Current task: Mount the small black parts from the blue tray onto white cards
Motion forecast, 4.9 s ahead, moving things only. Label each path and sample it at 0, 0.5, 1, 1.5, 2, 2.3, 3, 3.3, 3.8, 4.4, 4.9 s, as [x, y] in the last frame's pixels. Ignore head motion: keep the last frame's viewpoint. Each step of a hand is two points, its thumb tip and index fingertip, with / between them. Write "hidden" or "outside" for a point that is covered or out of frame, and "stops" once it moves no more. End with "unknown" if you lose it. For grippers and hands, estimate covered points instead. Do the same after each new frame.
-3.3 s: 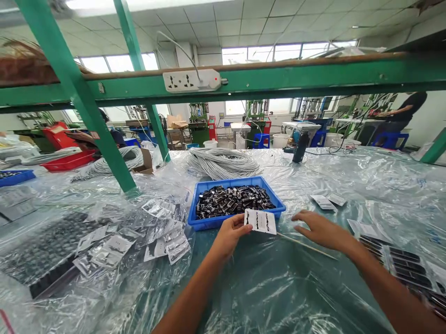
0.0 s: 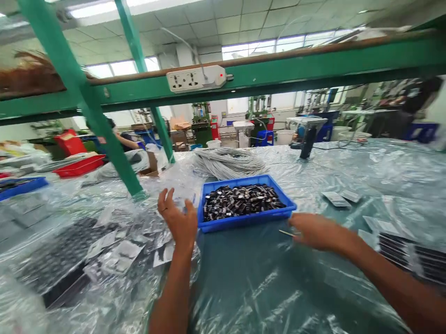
thin wooden stick: [307, 238] [306, 231] [305, 223] [304, 213] [294, 212] [297, 216] [303, 214] [298, 216] [318, 215] [299, 218] [310, 208]
white blister card: [335, 199] [330, 199] [285, 257] [283, 254] [281, 253] [281, 253] [282, 252] [281, 253] [281, 249] [282, 252] [287, 249]
left hand: [184, 200]/[173, 189] [214, 202]/[211, 192] [285, 272]/[280, 246] [290, 268]/[278, 248] [288, 265]/[277, 247] [288, 261]/[275, 247] [286, 268]/[276, 252] [285, 265]/[277, 253] [282, 271]/[269, 247] [286, 270]/[276, 247] [285, 268]/[273, 245]
right hand: [292, 230]/[289, 232] [331, 201]/[336, 201] [294, 229]/[298, 229] [283, 208]/[294, 231] [274, 209]/[285, 229] [272, 221]/[291, 237] [277, 210]/[288, 230] [271, 215]/[284, 235] [286, 208]/[298, 230] [272, 212]/[282, 233] [283, 210]/[299, 227]

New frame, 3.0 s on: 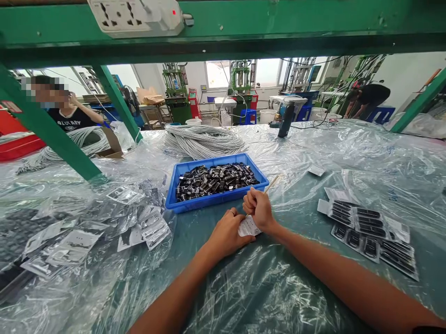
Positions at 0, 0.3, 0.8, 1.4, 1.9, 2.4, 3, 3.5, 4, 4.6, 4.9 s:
thin wooden stick: [267, 189] [262, 191] [279, 190] [260, 194] [271, 183] [274, 205] [278, 237] stops
white blister card: [249, 226] [248, 227] [248, 224] [249, 227] [253, 223] [225, 193] [186, 184] [182, 184] [179, 187] [174, 187] [170, 190]
left hand: [255, 239]/[247, 225] [254, 236]/[248, 227] [250, 242]/[241, 222] [255, 240]/[247, 222] [253, 239]/[244, 220] [224, 195]/[225, 190] [186, 184]/[183, 181] [181, 183]/[184, 182] [190, 187]/[189, 184] [181, 183]/[181, 181] [184, 187]/[176, 187]
right hand: [248, 188]/[257, 206] [242, 193]/[253, 211] [256, 186]/[266, 205] [243, 190]/[252, 209] [253, 188]/[267, 202] [238, 195]/[231, 188] [202, 186]/[198, 187] [192, 192]/[184, 183] [190, 194]/[190, 187] [192, 188]/[182, 175] [188, 192]/[182, 181]

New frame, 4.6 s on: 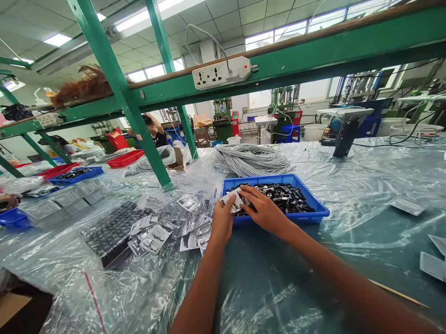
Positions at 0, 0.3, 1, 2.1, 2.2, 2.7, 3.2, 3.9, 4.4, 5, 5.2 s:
thin wooden stick: [390, 290] [390, 290] [390, 290] [390, 290] [390, 290] [390, 290] [390, 290] [391, 240] [346, 217] [353, 225] [340, 227]
white blister card: [233, 200] [230, 202] [182, 203] hidden hidden hidden [175, 218] stops
white blister card: [408, 206] [408, 206] [408, 206] [408, 206] [408, 206] [411, 201] [345, 233] [311, 262] stops
left hand: [236, 197]/[234, 195] [238, 201]/[229, 199] [191, 199]/[176, 192] [185, 202]/[178, 191] [176, 202]/[168, 192] [193, 194]/[183, 180] [242, 198]/[244, 194] [312, 282]/[300, 250] [315, 282]/[303, 253] [317, 284]/[304, 256] [317, 283]/[305, 259]
right hand: [244, 203]/[236, 190] [241, 206]/[236, 195] [252, 207]/[252, 192] [253, 189]/[250, 183] [276, 194]/[271, 185] [412, 207]/[407, 193] [349, 233]/[337, 234] [340, 214]/[351, 232] [313, 202]/[322, 224] [319, 207]/[327, 229] [308, 213]/[316, 235]

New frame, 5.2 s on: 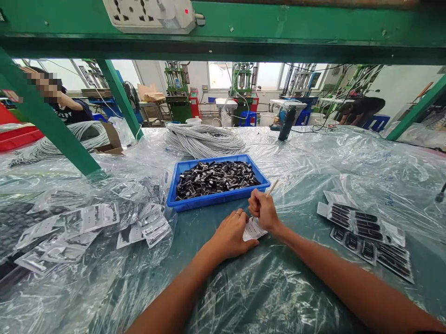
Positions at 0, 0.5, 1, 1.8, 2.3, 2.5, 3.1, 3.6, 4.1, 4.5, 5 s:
thin wooden stick: [268, 194] [281, 189] [267, 191] [261, 195] [272, 195] [270, 195] [266, 194] [260, 198] [287, 207] [285, 213] [285, 213]
white blister card: [254, 229] [252, 223] [251, 228] [251, 229] [250, 225] [250, 227] [250, 227] [255, 226] [248, 203] [214, 187] [189, 184]
left hand: [257, 242]/[250, 226] [255, 239]/[245, 217] [254, 238]/[247, 227] [256, 238]/[247, 225] [250, 239]/[242, 225] [253, 239]/[244, 227] [255, 241]/[247, 225] [256, 238]/[249, 224] [242, 216]/[237, 194] [216, 190]/[219, 185] [191, 182]/[191, 179]
right hand: [251, 188]/[258, 206] [260, 184]/[266, 202] [249, 187]/[254, 203] [243, 196]/[253, 212] [253, 188]/[258, 206] [250, 190]/[254, 207] [247, 192]/[252, 208] [242, 198]/[250, 214] [273, 206]/[285, 206] [218, 194]/[211, 184] [204, 181]/[196, 178]

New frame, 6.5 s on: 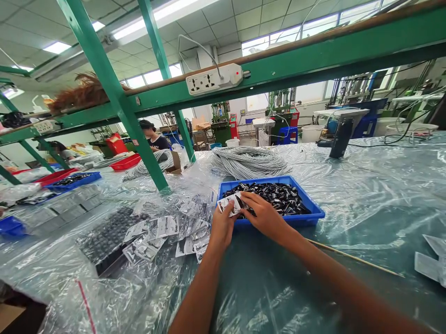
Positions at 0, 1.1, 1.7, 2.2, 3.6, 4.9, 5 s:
thin wooden stick: [354, 258] [354, 258] [354, 258] [353, 244] [319, 215] [310, 217] [332, 213]
white blister card: hidden [443, 246] [319, 261] [306, 254] [299, 256] [301, 261] [306, 260]
left hand: [235, 201]/[233, 199] [220, 196]/[212, 180] [258, 214]/[257, 208] [301, 277]/[294, 240] [306, 265]/[296, 250] [308, 271]/[292, 254] [307, 277]/[292, 256]
right hand: [243, 209]/[236, 197] [418, 249]/[400, 223] [320, 273]/[324, 263] [339, 243]/[348, 247] [294, 212]/[301, 231] [293, 227]/[309, 242] [305, 215]/[318, 232]

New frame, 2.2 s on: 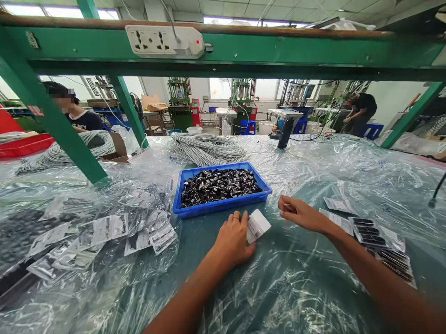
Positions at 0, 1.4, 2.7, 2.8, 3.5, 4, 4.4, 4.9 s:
thin wooden stick: [287, 210] [267, 191] [261, 194] [275, 189] [273, 193] [261, 198] [266, 216] [268, 214]
white blister card: [257, 225] [252, 228] [253, 232] [257, 230] [257, 229] [251, 231] [233, 211] [205, 199]
left hand: [253, 244]/[249, 216] [257, 234]/[250, 225] [258, 238]/[247, 228] [258, 243]/[247, 229] [263, 240]/[254, 225] [258, 237]/[249, 226] [232, 201]/[233, 203] [204, 190]/[207, 190]
right hand: [279, 212]/[284, 213] [249, 193]/[254, 207] [248, 205]/[259, 215] [257, 193]/[266, 206] [255, 195]/[261, 210] [247, 205]/[257, 218] [265, 209]/[265, 210] [205, 193]/[202, 191]

